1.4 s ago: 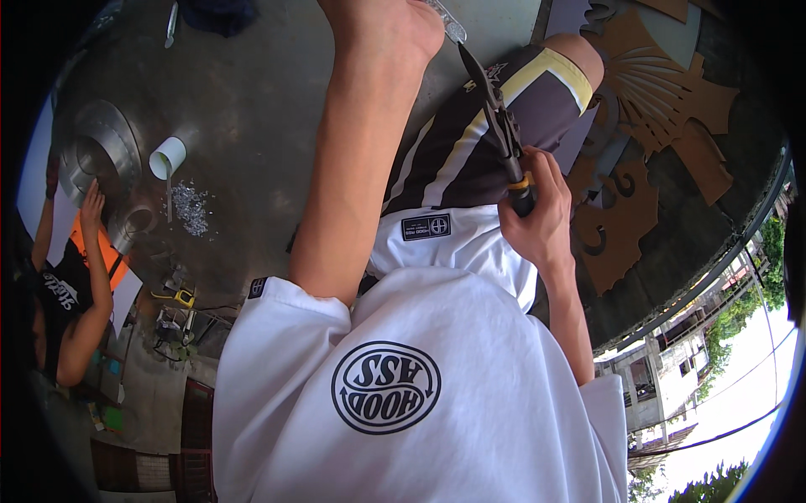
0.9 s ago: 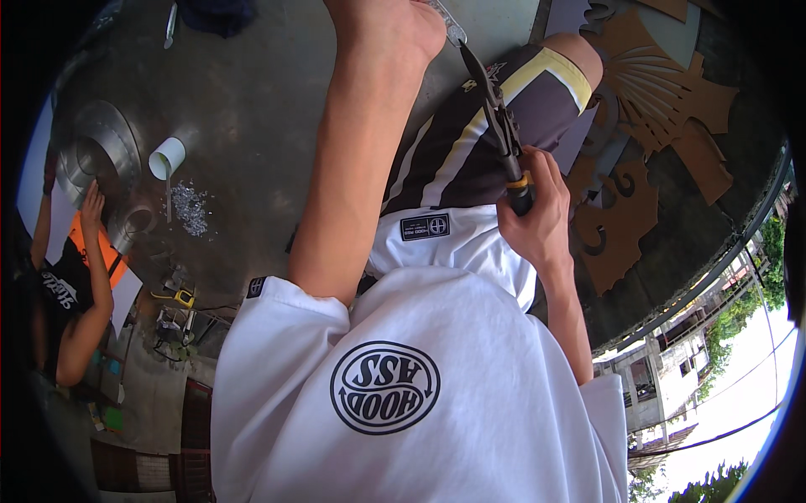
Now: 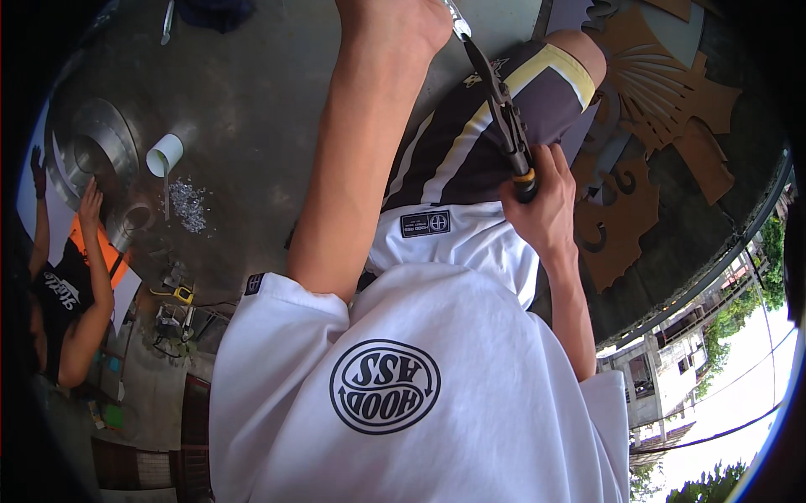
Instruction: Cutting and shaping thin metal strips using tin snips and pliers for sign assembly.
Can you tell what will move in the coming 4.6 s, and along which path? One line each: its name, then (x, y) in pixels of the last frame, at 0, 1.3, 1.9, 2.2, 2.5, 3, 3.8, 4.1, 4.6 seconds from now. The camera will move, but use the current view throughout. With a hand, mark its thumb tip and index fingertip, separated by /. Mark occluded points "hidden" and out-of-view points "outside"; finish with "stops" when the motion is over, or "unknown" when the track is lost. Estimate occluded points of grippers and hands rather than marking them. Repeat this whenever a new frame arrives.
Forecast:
black and yellow tin snips: (511, 131) (511, 132) (519, 130) (518, 130) (529, 127) (536, 134) (526, 143) stops
thin silver metal strip: (455, 14) (451, 14) (450, 14) (450, 14) (458, 1) outside (408, 0) (409, 1) (427, 5)
left hand: outside outside outside outside outside (465, 4)/outside (449, 30)/outside (446, 30)/outside (455, 26)/outside
right hand: (512, 185)/(524, 157) (519, 185)/(528, 147) (527, 182)/(534, 149) (523, 186)/(534, 156) (538, 175)/(553, 142) (547, 181)/(563, 142) (544, 196)/(557, 149) (540, 200)/(553, 150) (533, 208)/(541, 156)

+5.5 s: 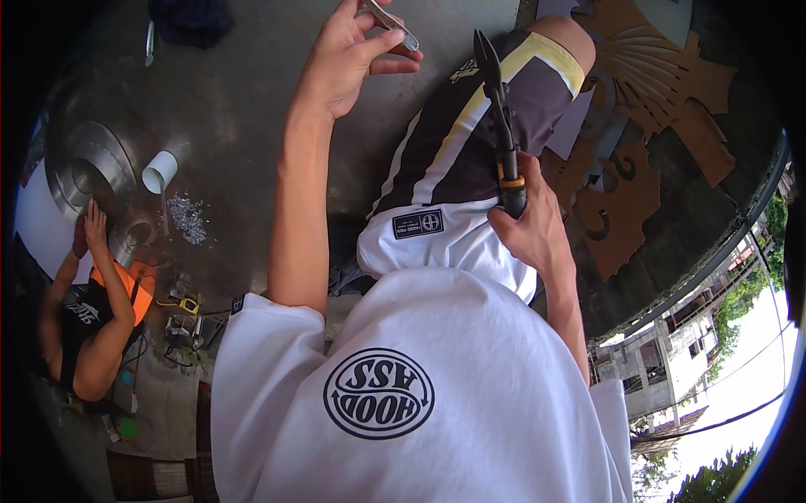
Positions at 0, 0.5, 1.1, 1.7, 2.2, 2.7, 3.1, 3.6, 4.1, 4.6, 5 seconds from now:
black and yellow tin snips: (504, 133) (501, 130) (506, 131) (503, 132) (502, 129) (489, 128) (487, 133) stops
thin silver metal strip: (378, 13) (364, 7) (426, 9) (449, 14) (451, 18) (429, 17) (423, 18) (416, 22) (421, 20) (402, 11) (405, 11)
left hand: (402, 23)/(392, 2) (395, 39)/(403, 35) (440, 26)/(440, 35) (462, 28)/(465, 45) (461, 28)/(459, 50) (444, 39)/(445, 52) (442, 48)/(450, 57) (432, 53)/(441, 61) (446, 53)/(453, 63) (419, 16)/(425, 38) (426, 12)/(418, 37)
right hand: (501, 211)/(516, 158) (500, 212)/(517, 156) (501, 213)/(514, 157) (501, 213)/(513, 158) (500, 206)/(515, 172) (499, 204)/(515, 172) (495, 210)/(513, 172) (488, 206)/(517, 170) (497, 213)/(514, 173) (496, 213)/(515, 171) (496, 212)/(514, 162)

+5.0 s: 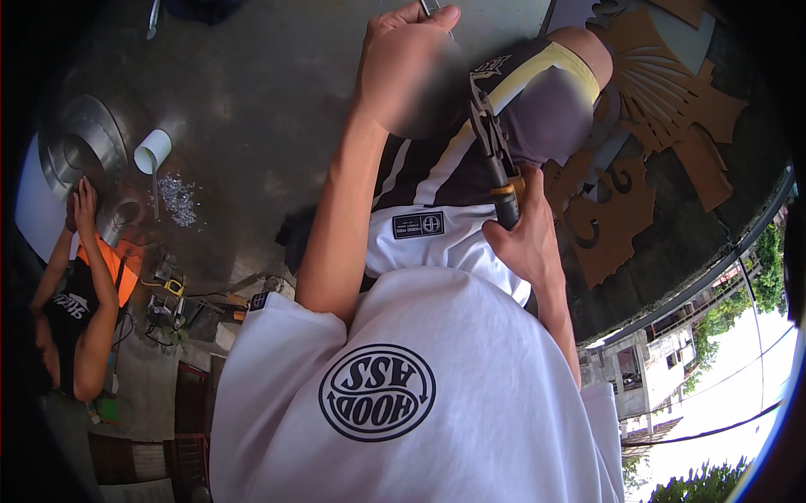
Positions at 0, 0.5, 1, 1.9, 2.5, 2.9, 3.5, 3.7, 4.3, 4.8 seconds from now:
thin silver metal strip: (428, 6) (429, 16) (440, 19) (441, 18) (453, 52) (458, 58) (453, 62) stops
left hand: (449, 10)/(438, 36) outside/(425, 4) outside outside outside outside outside outside outside outside
right hand: (496, 220)/(518, 171) (499, 222)/(518, 168) (512, 234)/(517, 173) (497, 219)/(512, 172) (496, 221)/(514, 168) (510, 232)/(512, 173) (504, 219)/(515, 177) (503, 218)/(515, 179) (505, 219)/(513, 179) (512, 227)/(512, 175)

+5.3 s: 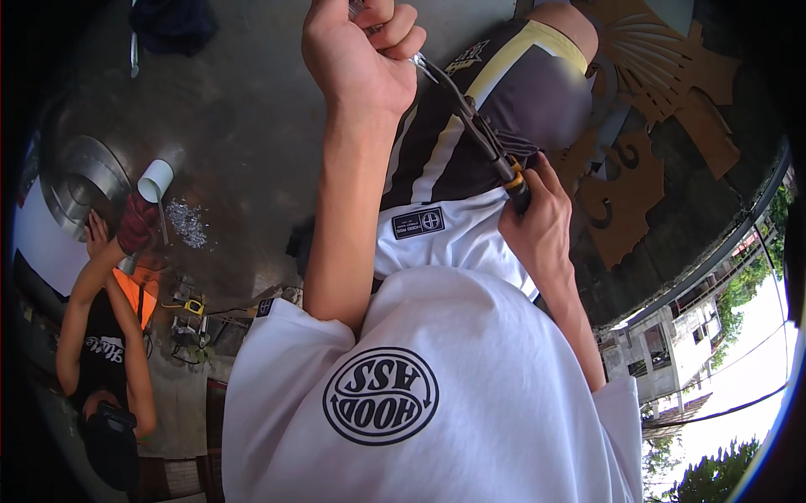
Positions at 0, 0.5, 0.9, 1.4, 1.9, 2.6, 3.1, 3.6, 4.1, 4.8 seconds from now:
black and yellow tin snips: (491, 143) (506, 142) (510, 147) (525, 111) (541, 107) (552, 111) (481, 11) (424, 1) outside outside
thin silver metal strip: (419, 60) (407, 61) (369, 107) (237, 50) (251, 22) outside outside outside (184, 12) (202, 42)
left hand: outside outside (230, 14)/(245, 47) (207, 50)/(224, 32) (332, 40)/outside outside (287, 12)/outside (321, 9)/outside (341, 10)/outside (323, 11)/(324, 23)
right hand: (520, 198)/(517, 171) (535, 222)/(525, 166) (545, 220)/(533, 173) (549, 207)/(542, 181) (566, 187)/(554, 164) (574, 170)/(567, 153) (534, 54)/(511, 49) outside/(456, 17) outside (347, 40)/(358, 43)

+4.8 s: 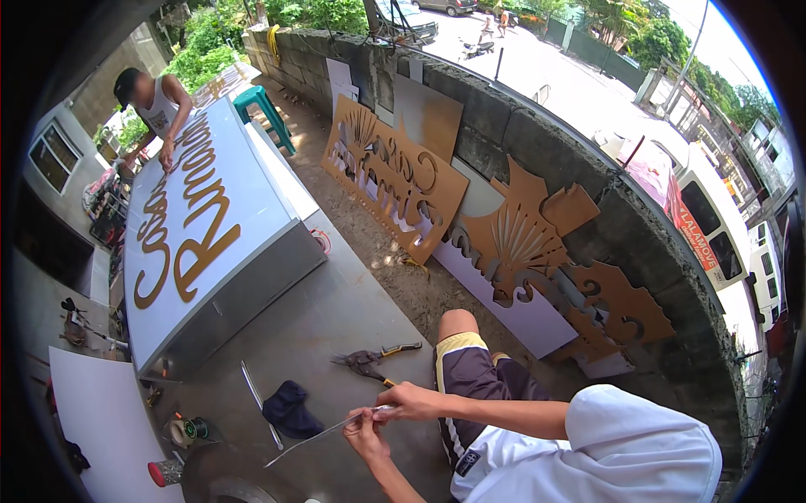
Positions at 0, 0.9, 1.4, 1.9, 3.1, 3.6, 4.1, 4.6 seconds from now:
black and yellow tin snips: (375, 361) (375, 361) (382, 358) (396, 392) (396, 397) (397, 398) (395, 398) (390, 412)
thin silver metal strip: (330, 429) (342, 438) (320, 443) (322, 428) (333, 414) (333, 419) (329, 421) (318, 425)
left hand: (364, 409)/(368, 412) (367, 417)/(373, 413) (341, 418)/(335, 420) (332, 400)/(329, 402) (350, 386)/(347, 388) (348, 390)/(346, 392) (347, 392)/(344, 394) (336, 404)/(334, 405)
right hand: (376, 415)/(385, 413) (398, 410)/(386, 405) (410, 396)/(410, 353) (423, 401)/(417, 403) (423, 422)/(424, 397) (429, 417)/(427, 401) (430, 415)/(423, 399) (433, 424)/(418, 418)

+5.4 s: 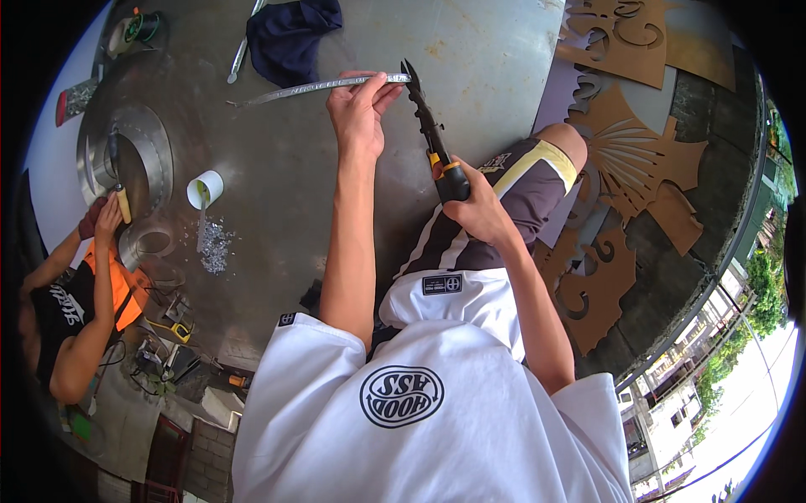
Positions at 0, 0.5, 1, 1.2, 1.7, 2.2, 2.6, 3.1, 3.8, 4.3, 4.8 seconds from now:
black and yellow tin snips: (433, 138) (431, 140) (427, 148) (423, 151) (425, 148) (423, 151) (423, 151) (425, 153) (433, 147) stops
thin silver metal strip: (322, 86) (312, 89) (312, 105) (305, 108) (312, 92) (313, 81) (322, 87) (318, 100) (331, 105) (330, 101) (333, 96)
left hand: (383, 75)/(377, 74) (384, 75)/(376, 75) (384, 87)/(377, 89) (380, 89)/(372, 91) (385, 83)/(377, 83) (363, 74)/(356, 73) (372, 77)/(366, 78) (377, 80)/(369, 83) (392, 85)/(384, 88) (392, 84)/(382, 86) (395, 80)/(387, 81)
right hand: (451, 206)/(442, 178) (447, 204)/(444, 180) (448, 213)/(438, 187) (441, 212)/(432, 186) (443, 216)/(433, 188) (446, 222)/(430, 190) (448, 221)/(427, 187) (444, 221)/(432, 192) (442, 214)/(434, 188) (448, 217)/(433, 186) (452, 218)/(431, 178)

